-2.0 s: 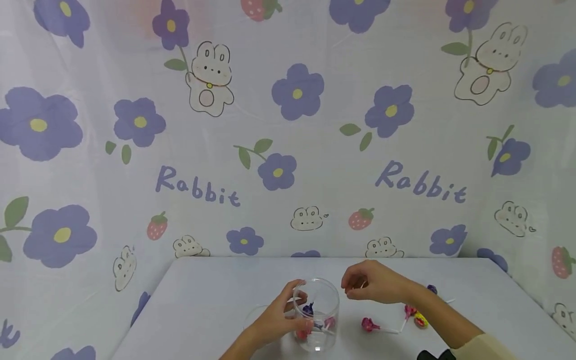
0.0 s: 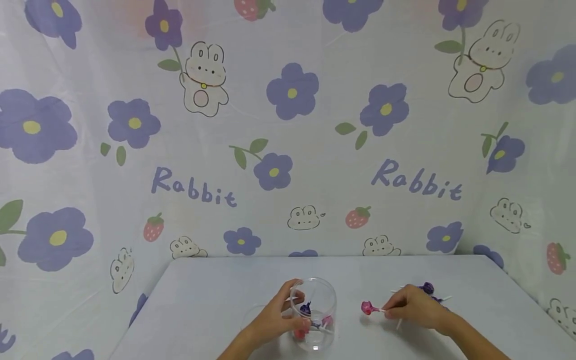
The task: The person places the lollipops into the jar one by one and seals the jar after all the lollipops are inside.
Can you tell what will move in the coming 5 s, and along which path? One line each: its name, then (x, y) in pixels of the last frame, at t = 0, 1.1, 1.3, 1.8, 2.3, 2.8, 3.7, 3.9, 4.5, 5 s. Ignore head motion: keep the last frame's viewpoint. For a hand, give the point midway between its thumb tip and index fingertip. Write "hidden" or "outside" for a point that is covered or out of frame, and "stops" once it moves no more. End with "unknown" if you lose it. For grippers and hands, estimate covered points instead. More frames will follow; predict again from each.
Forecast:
pink lollipop: (369, 308) (353, 283) (340, 276) (307, 291) (300, 305) (298, 319) stops
right hand: (380, 301) (363, 270) (351, 264) (322, 275) (309, 287) (306, 297) (319, 282) (327, 277) (354, 273) (383, 272)

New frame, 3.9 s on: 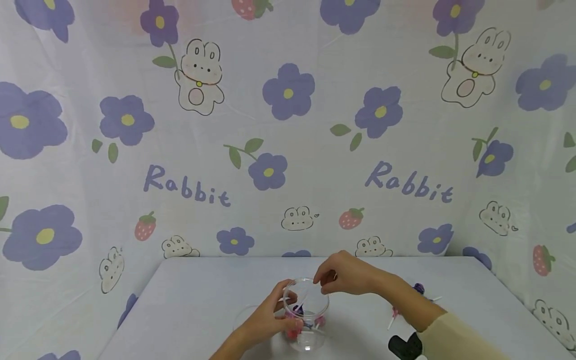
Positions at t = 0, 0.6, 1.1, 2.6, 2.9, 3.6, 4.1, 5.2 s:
purple lollipop: (435, 314) (435, 314) (435, 314) (435, 314) (435, 314) (436, 314) (437, 307) (408, 278)
right hand: (320, 278) (347, 273) (376, 273) (435, 306) (435, 312) (440, 312) (441, 301) (416, 274)

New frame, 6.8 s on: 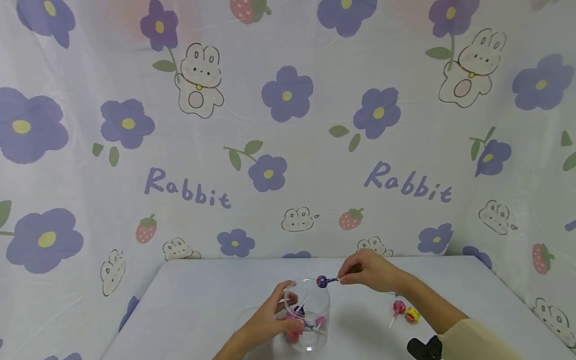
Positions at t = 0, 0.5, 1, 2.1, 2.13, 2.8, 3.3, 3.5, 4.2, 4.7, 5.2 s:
purple lollipop: (324, 281) (307, 298) (309, 322) (310, 340) stops
right hand: (340, 271) (323, 281) (315, 292) (338, 276) (339, 276) (367, 276) (397, 279) (411, 285) (420, 302) stops

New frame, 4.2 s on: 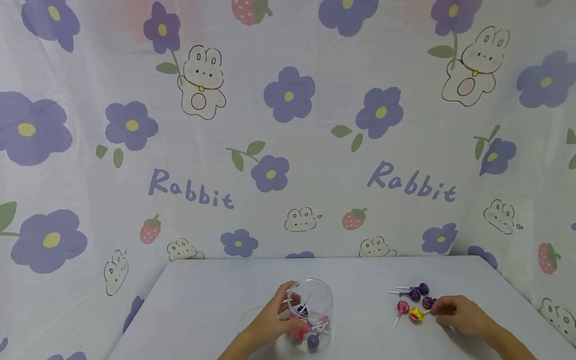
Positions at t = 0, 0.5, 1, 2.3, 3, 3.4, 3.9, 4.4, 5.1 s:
yellow lollipop: (417, 316) (417, 316) (417, 316) (395, 285) (363, 276) (339, 274) (318, 280) (313, 289) (315, 317)
right hand: (424, 302) (422, 300) (423, 302) (405, 278) (374, 267) (353, 263) (333, 266) (326, 271) (326, 271)

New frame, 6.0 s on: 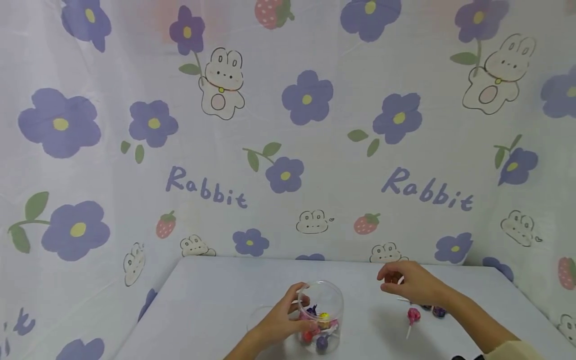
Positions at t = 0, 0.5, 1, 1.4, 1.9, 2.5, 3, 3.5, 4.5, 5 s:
purple lollipop: (439, 312) (439, 312) (439, 312) (439, 312) (442, 313) (441, 310) (433, 292) (409, 280) (361, 281) (336, 287)
right hand: (374, 275) (406, 278) (432, 284) (440, 293) (443, 303) (444, 304) (437, 287) (415, 276) (372, 273) (350, 275)

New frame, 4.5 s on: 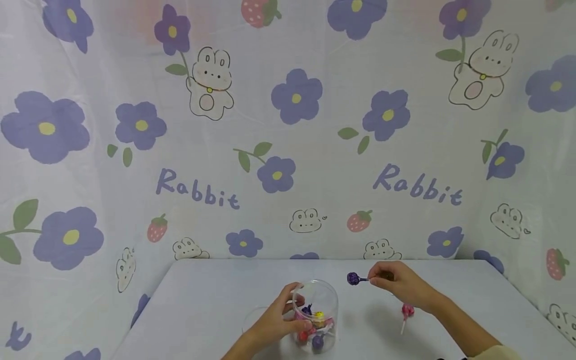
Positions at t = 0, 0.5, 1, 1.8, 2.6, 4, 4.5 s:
purple lollipop: (355, 279) (330, 286) (313, 306) (311, 337) stops
right hand: (365, 271) (344, 273) (325, 285) (325, 280) (352, 272) (400, 273) (397, 275)

